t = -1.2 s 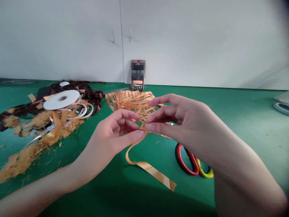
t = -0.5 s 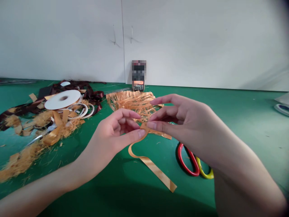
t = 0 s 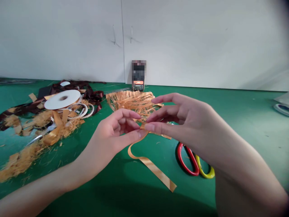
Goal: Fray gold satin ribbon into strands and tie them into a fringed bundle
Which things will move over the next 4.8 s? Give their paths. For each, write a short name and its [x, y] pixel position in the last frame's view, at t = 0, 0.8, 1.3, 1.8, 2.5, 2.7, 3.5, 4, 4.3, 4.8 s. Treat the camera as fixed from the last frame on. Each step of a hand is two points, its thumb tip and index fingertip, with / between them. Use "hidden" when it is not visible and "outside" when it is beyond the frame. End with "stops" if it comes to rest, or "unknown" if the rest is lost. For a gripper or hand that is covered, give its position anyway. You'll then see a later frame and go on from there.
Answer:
gold satin ribbon strip: [133, 157] [132, 158] [131, 161] [136, 156] [135, 157] [135, 157] [137, 155] [141, 157] [148, 155] [151, 153]
left hand: [146, 129]/[140, 121] [146, 132]/[140, 123] [149, 134]/[141, 123] [149, 129]/[144, 124] [148, 120]/[143, 125] [146, 119]/[142, 126] [140, 112]/[136, 121] [137, 110]/[135, 119] [131, 110]/[128, 119] [144, 124]/[140, 129]
right hand: [145, 122]/[152, 104] [150, 117]/[153, 104] [149, 117]/[151, 105] [148, 120]/[152, 105] [148, 124]/[149, 110] [150, 124]/[149, 110] [146, 128]/[150, 110] [147, 125]/[149, 109] [149, 125]/[150, 111] [148, 124]/[149, 112]

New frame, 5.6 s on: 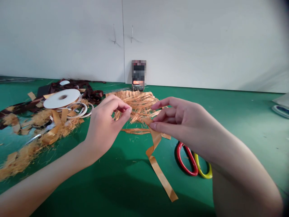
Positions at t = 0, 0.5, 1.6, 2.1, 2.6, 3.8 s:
gold satin ribbon strip: [150, 154] [148, 153] [151, 167] [153, 168] [149, 164] [143, 156]
left hand: [130, 108]/[131, 114] [127, 106]/[126, 109] [129, 112]/[131, 118] [125, 133]/[121, 149] [123, 123]/[137, 112] [136, 145]/[144, 138]
right hand: [149, 123]/[152, 112] [152, 125]/[153, 114] [156, 137]/[147, 126] [157, 140]/[147, 132] [154, 133]/[147, 130] [142, 133]/[142, 121]

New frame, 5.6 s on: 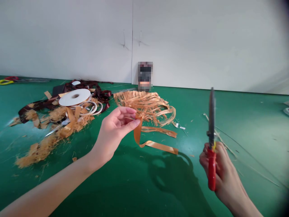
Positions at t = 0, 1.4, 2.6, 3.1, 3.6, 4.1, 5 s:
gold satin ribbon strip: [142, 145] [148, 150] [144, 135] [147, 135] [150, 131] stops
scissors with red and yellow handles: [212, 142] [172, 148] [191, 137] [186, 141] stops
left hand: [141, 119]/[135, 114] [145, 128]/[136, 122] [142, 113]/[141, 109] [149, 113]/[145, 107] [147, 111]/[140, 108] [148, 114]/[139, 102] [150, 117]/[141, 104]
right hand: [198, 154]/[203, 157] [172, 158]/[178, 155] [189, 139]/[198, 151] [151, 115]/[151, 124] [152, 112]/[152, 122] [155, 109]/[152, 103] [160, 103]/[162, 95]

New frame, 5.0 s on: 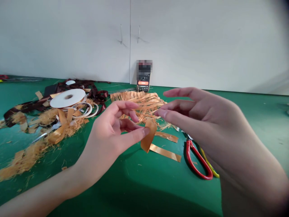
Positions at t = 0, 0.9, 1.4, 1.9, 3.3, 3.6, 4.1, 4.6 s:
left hand: [148, 127]/[137, 110] [148, 127]/[138, 111] [152, 129]/[141, 114] [146, 119]/[139, 106] [150, 128]/[139, 111] [149, 128]/[138, 111] [151, 128]/[139, 112] [152, 130]/[140, 115]
right hand: [161, 110]/[163, 100] [157, 117]/[158, 106] [154, 113]/[156, 101] [152, 122]/[154, 106] [152, 118]/[154, 103] [156, 111]/[158, 101] [151, 122]/[153, 105] [157, 113]/[158, 99]

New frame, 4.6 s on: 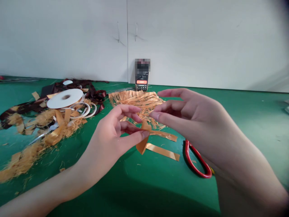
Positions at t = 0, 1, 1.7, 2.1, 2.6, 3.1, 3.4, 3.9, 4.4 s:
gold satin ribbon strip: [143, 147] [142, 146] [143, 148] [140, 153] [138, 156] [138, 152] [138, 152] [137, 151] [137, 150]
left hand: [150, 130]/[138, 114] [151, 128]/[140, 114] [146, 119]/[142, 117] [145, 122]/[138, 115] [148, 126]/[142, 116] [145, 124]/[140, 115] [146, 125]/[141, 116] [147, 124]/[141, 115] [144, 116]/[143, 122]
right hand: [155, 112]/[157, 97] [149, 120]/[154, 103] [152, 121]/[154, 106] [156, 118]/[155, 103] [151, 124]/[153, 106] [158, 112]/[161, 97] [152, 116]/[153, 102] [150, 119]/[155, 101] [151, 122]/[153, 107]

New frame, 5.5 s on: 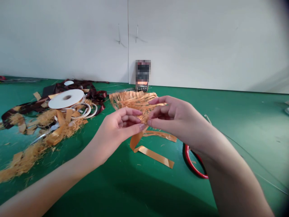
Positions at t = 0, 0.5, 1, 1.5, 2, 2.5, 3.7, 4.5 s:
left hand: [147, 124]/[142, 117] [146, 124]/[141, 117] [148, 125]/[142, 117] [149, 131]/[146, 123] [145, 124]/[141, 117] [147, 125]/[142, 117] [146, 123]/[141, 117] [143, 122]/[145, 117]
right hand: [149, 122]/[149, 107] [158, 104]/[161, 96] [154, 116]/[153, 105] [167, 106]/[171, 98] [158, 147]/[149, 135] [150, 114]/[153, 122] [148, 123]/[150, 110] [153, 117]/[148, 100]

